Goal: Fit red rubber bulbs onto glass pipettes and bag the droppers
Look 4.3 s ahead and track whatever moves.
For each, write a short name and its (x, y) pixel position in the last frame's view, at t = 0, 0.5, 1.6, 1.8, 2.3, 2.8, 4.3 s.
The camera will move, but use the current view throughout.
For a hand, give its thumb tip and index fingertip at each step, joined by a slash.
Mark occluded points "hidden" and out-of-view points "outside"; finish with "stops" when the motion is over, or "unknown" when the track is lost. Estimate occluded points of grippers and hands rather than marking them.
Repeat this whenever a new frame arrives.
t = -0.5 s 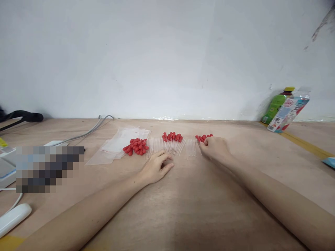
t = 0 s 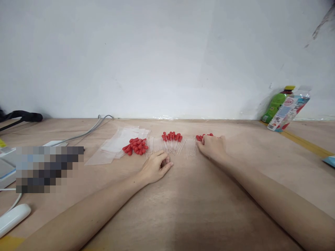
red rubber bulb: hidden hidden (141, 142) (165, 146) (174, 166) (174, 161) (174, 165)
clear glass pipette: hidden hidden (192, 152) (193, 151) (192, 156) (187, 161) (186, 165)
left hand: (171, 163)/(168, 165) (170, 164)/(168, 164) (146, 140)/(143, 142) (160, 148)/(160, 148) (177, 169)/(178, 165) (177, 163)/(178, 162) (178, 167)/(179, 166)
right hand: (200, 141)/(203, 145) (199, 142)/(201, 147) (199, 154)/(196, 154) (200, 155)/(199, 155) (197, 158)/(191, 155) (193, 164)/(187, 162) (191, 165)/(187, 166)

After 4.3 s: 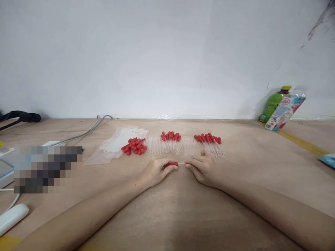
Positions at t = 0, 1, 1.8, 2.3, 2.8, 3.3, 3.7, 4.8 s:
red rubber bulb: (173, 164) (178, 157) (195, 138) stops
clear glass pipette: (184, 164) (188, 157) (200, 147) stops
red rubber bulb: hidden hidden hidden hidden (138, 141) (141, 141) (163, 146) (173, 161)
clear glass pipette: hidden hidden hidden hidden (194, 152) (192, 152) (192, 152) (185, 163)
left hand: (176, 167)/(178, 165) (174, 165)/(176, 153) (172, 166)/(174, 163) (172, 166)/(174, 164) (145, 139)/(142, 137) (141, 141)/(135, 143) (158, 147)/(157, 148) (176, 163)/(177, 165)
right hand: (189, 164)/(185, 165) (190, 155)/(192, 159) (197, 141)/(200, 146) (197, 146)/(198, 148) (196, 151)/(197, 153) (197, 155)/(197, 156) (197, 155)/(192, 153) (190, 166)/(186, 165)

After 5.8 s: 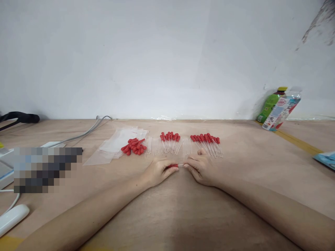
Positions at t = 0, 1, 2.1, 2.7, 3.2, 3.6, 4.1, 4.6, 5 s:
red rubber bulb: (173, 166) (195, 136) stops
clear glass pipette: (184, 165) (200, 144) hidden hidden hidden hidden hidden hidden hidden
red rubber bulb: hidden hidden hidden (142, 141) (153, 145) (169, 161) (173, 159) (173, 162) (174, 164)
clear glass pipette: hidden hidden (192, 149) (194, 150) (193, 152) (191, 155) (185, 160) (185, 163) (185, 163)
left hand: (177, 169)/(179, 167) (168, 165)/(172, 160) (166, 163)/(169, 159) (146, 146)/(145, 148) (153, 146)/(157, 145) (171, 165)/(172, 160) (175, 159)/(176, 160) (176, 163)/(178, 164) (176, 165)/(178, 165)
right hand: (187, 165)/(186, 168) (198, 139)/(202, 147) (194, 145)/(195, 147) (197, 153)/(195, 151) (198, 154)/(195, 155) (196, 156)/(193, 158) (192, 162)/(189, 162) (190, 164)/(187, 165) (191, 164)/(186, 165)

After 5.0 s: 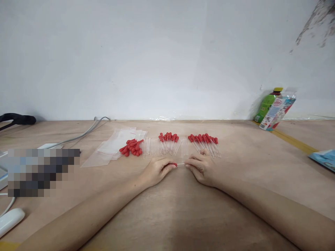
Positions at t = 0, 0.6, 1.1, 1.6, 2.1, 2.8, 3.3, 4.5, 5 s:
red rubber bulb: (172, 165) (171, 165) (171, 166) (181, 150) (196, 137) hidden hidden hidden hidden
clear glass pipette: (183, 164) (182, 165) (181, 165) (191, 155) (201, 145) hidden hidden hidden hidden
red rubber bulb: (140, 142) (140, 142) (140, 142) (140, 142) (140, 142) (140, 142) (140, 142) (141, 141) (160, 145)
clear glass pipette: hidden hidden hidden hidden hidden (187, 149) (187, 149) (193, 152) (190, 153)
left hand: (175, 166)/(177, 166) (176, 167)/(176, 166) (176, 167)/(176, 167) (169, 166)/(171, 159) (168, 167)/(172, 164) (169, 167)/(172, 164) (168, 165)/(170, 163) (141, 143)/(140, 143) (160, 145)/(161, 143)
right hand: (189, 165)/(185, 166) (186, 164)/(186, 168) (182, 164)/(184, 171) (191, 152)/(195, 159) (197, 139)/(201, 147) (188, 143)/(191, 146) (188, 142)/(190, 146) (197, 155)/(195, 155) (194, 156)/(190, 155)

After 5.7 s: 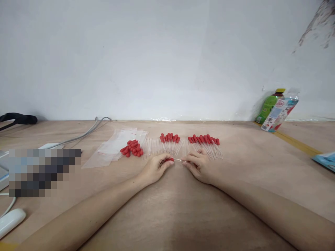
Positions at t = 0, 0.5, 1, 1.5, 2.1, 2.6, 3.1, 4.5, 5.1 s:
red rubber bulb: (170, 160) (170, 163) (170, 163) (171, 166) (197, 136) (199, 137) hidden hidden hidden
clear glass pipette: (181, 161) (182, 162) (182, 164) (182, 166) (203, 145) (204, 146) hidden hidden hidden
red rubber bulb: hidden hidden hidden hidden hidden hidden hidden (157, 147) (171, 158)
clear glass pipette: hidden hidden hidden hidden hidden hidden (186, 148) (192, 153) (183, 157)
left hand: (173, 162)/(174, 163) (175, 164)/(177, 165) (175, 167)/(175, 164) (176, 169)/(177, 167) (172, 169)/(173, 165) (172, 169)/(173, 166) (172, 169)/(173, 166) (156, 150)/(158, 147) (174, 161)/(170, 158)
right hand: (185, 162)/(183, 162) (186, 163)/(183, 163) (186, 164)/(185, 166) (184, 165)/(185, 170) (202, 143)/(202, 147) (200, 142)/(204, 148) (189, 144)/(189, 146) (198, 155)/(194, 155) (189, 159)/(186, 159)

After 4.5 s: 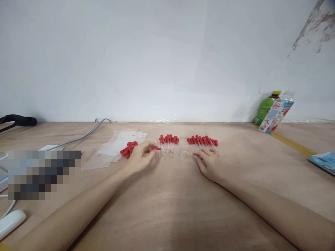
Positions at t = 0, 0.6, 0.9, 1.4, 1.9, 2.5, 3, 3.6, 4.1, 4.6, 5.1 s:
red rubber bulb: (157, 149) (170, 160) (169, 158) (169, 160) (171, 165) (170, 164) (169, 167) (169, 165) (203, 136) (205, 139) (205, 139)
clear glass pipette: (191, 154) (182, 158) (181, 158) (181, 162) (183, 164) (182, 163) (181, 167) (180, 166) (209, 145) hidden hidden
left hand: (156, 151)/(157, 148) (174, 162)/(169, 159) (173, 160)/(168, 154) (174, 162)/(174, 162) (175, 167)/(176, 169) (175, 167)/(176, 158) (175, 170)/(177, 162) (174, 169)/(176, 159) (171, 169)/(177, 167) (172, 169)/(177, 167) (170, 167)/(174, 166)
right hand: (197, 156)/(193, 156) (188, 160)/(185, 160) (187, 161)/(185, 161) (186, 165)/(186, 167) (188, 163)/(184, 165) (187, 164)/(183, 165) (185, 166)/(183, 170) (182, 167)/(184, 171) (207, 141)/(211, 148) (189, 145)/(194, 150) (185, 150)/(189, 152)

